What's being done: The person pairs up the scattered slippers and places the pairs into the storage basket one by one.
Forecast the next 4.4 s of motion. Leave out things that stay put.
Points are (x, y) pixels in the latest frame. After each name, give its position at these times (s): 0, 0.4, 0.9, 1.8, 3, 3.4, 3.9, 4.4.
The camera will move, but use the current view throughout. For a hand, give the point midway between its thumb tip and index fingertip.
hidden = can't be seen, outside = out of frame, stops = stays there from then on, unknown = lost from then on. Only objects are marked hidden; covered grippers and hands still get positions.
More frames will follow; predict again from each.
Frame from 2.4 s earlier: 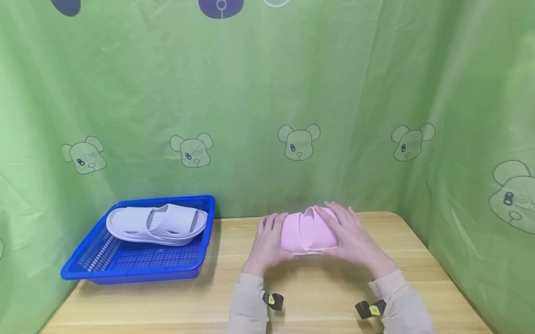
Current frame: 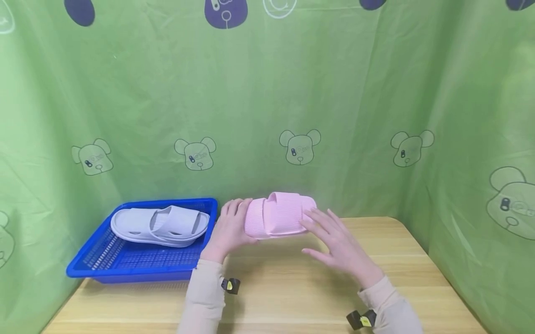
pair of pink slippers: (271, 216) (262, 212) (250, 210) (227, 208) (201, 212) (191, 213) (177, 216) (164, 218)
left hand: (268, 219) (260, 216) (248, 213) (226, 211) (201, 214) (191, 215) (178, 217) (165, 220)
right hand: (315, 234) (308, 238) (300, 245) (284, 263) (262, 277) (254, 278) (243, 279) (234, 281)

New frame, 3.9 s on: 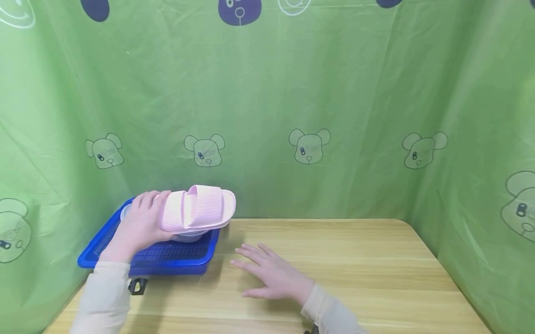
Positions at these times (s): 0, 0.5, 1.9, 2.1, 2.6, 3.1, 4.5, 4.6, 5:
pair of pink slippers: (186, 212) (174, 214) (156, 221) (156, 223) (156, 227) (158, 230) (163, 236) (164, 237) (168, 238)
left hand: (188, 213) (174, 216) (156, 224) (156, 225) (156, 227) (158, 231) (166, 234) (168, 235) (172, 235)

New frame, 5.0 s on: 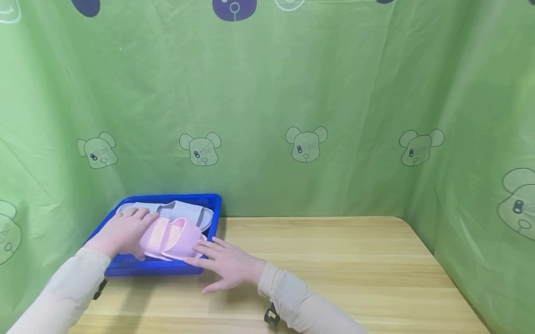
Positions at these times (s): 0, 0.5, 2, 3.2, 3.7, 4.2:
left hand: (168, 235) (171, 235) (179, 231) (175, 233) stops

